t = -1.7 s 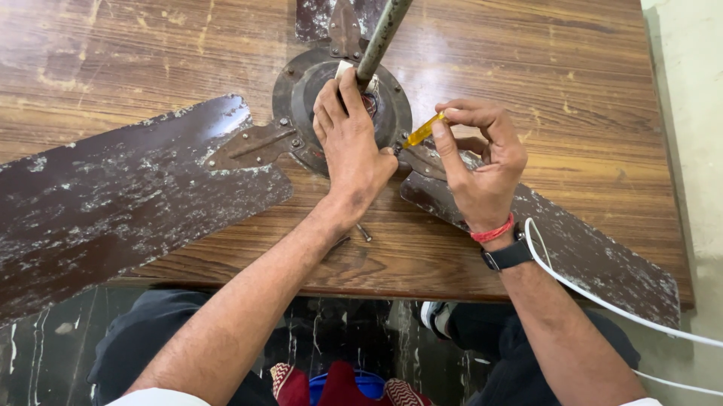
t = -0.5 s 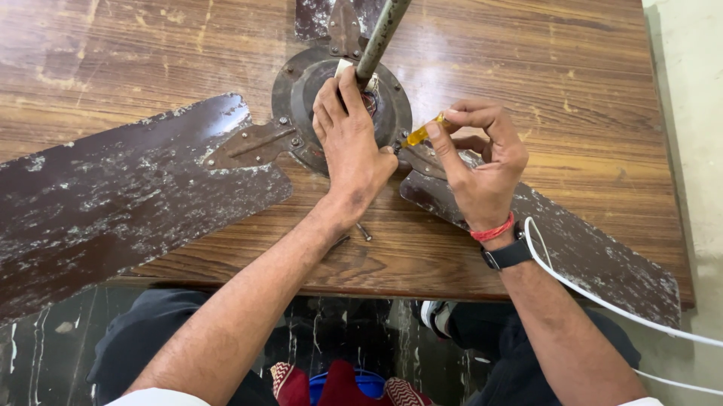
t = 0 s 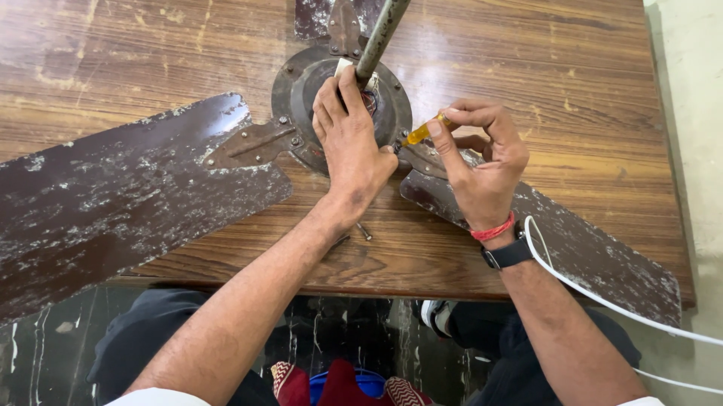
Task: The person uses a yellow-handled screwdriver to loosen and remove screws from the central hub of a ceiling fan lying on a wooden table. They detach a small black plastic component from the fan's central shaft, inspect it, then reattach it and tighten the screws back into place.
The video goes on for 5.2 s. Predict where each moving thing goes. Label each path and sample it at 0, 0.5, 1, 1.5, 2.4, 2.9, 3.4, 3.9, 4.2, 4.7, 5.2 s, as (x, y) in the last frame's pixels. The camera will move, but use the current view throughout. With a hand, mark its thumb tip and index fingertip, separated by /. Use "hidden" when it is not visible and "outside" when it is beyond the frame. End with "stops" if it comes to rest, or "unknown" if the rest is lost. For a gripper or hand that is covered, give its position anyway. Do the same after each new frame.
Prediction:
left hand: (379, 147)/(348, 66) (379, 147)/(348, 66) (379, 146)/(348, 64) (379, 147)/(348, 65) (380, 156)/(345, 70) (396, 170)/(343, 71) stops
right hand: (435, 124)/(447, 119) (435, 123)/(447, 118) (438, 122)/(446, 117) (437, 121)/(446, 117) (442, 120)/(449, 110) (431, 118)/(440, 114) (436, 122)/(451, 110) (436, 119)/(435, 109) (431, 118)/(435, 111) stops

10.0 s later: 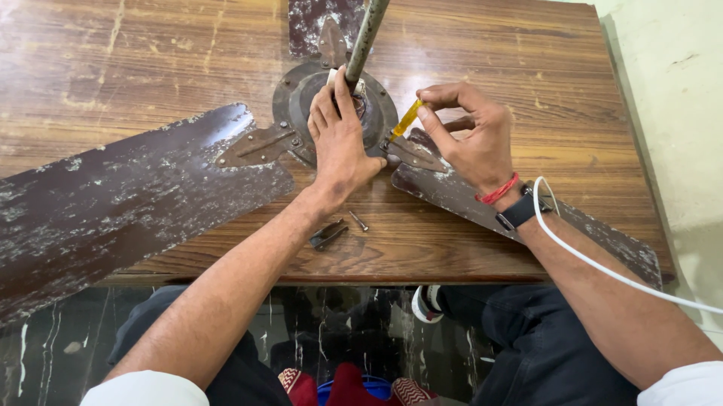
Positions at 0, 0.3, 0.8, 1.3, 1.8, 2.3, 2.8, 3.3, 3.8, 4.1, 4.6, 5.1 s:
right hand: (423, 111)/(424, 103) (420, 110)/(424, 105) (420, 111)/(426, 106) (419, 111)/(424, 105) (419, 112)/(421, 102) (407, 121)/(418, 106) (399, 129)/(395, 109) (396, 130)/(400, 116) (403, 129)/(406, 116) (401, 129)/(404, 117) (393, 131)/(400, 120) (391, 121)/(397, 91)

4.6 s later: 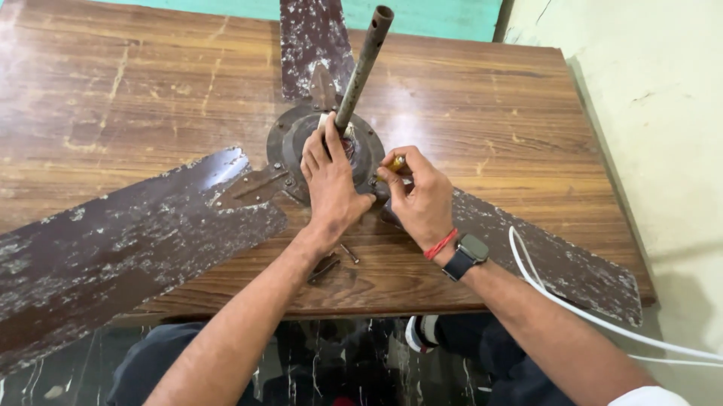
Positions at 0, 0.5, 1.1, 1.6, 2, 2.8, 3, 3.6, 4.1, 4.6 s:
yellow-handled screwdriver: (391, 168) (390, 165) (359, 252) (387, 240) stops
black shackle clamp: (323, 267) (323, 267) (323, 267) (323, 267) (330, 278) (406, 167) (467, 79) (410, 28) (396, 31) (392, 32)
left hand: (364, 189)/(327, 115) (372, 194)/(327, 116) (357, 190)/(331, 123) (357, 189)/(332, 128) (362, 180)/(333, 126) (368, 100)/(359, 78) (370, 93)/(363, 64) (363, 76)/(372, 40) (361, 84)/(374, 34) (356, 84)/(370, 32)
right hand: (380, 169)/(387, 160) (378, 162)/(383, 136) (367, 262)/(370, 246) (354, 266)/(348, 250) (345, 272)/(334, 256) (403, 190)/(392, 161) (456, 101)/(464, 59) (406, 36)/(406, 31) (386, 40)/(391, 41) (387, 37)/(386, 45)

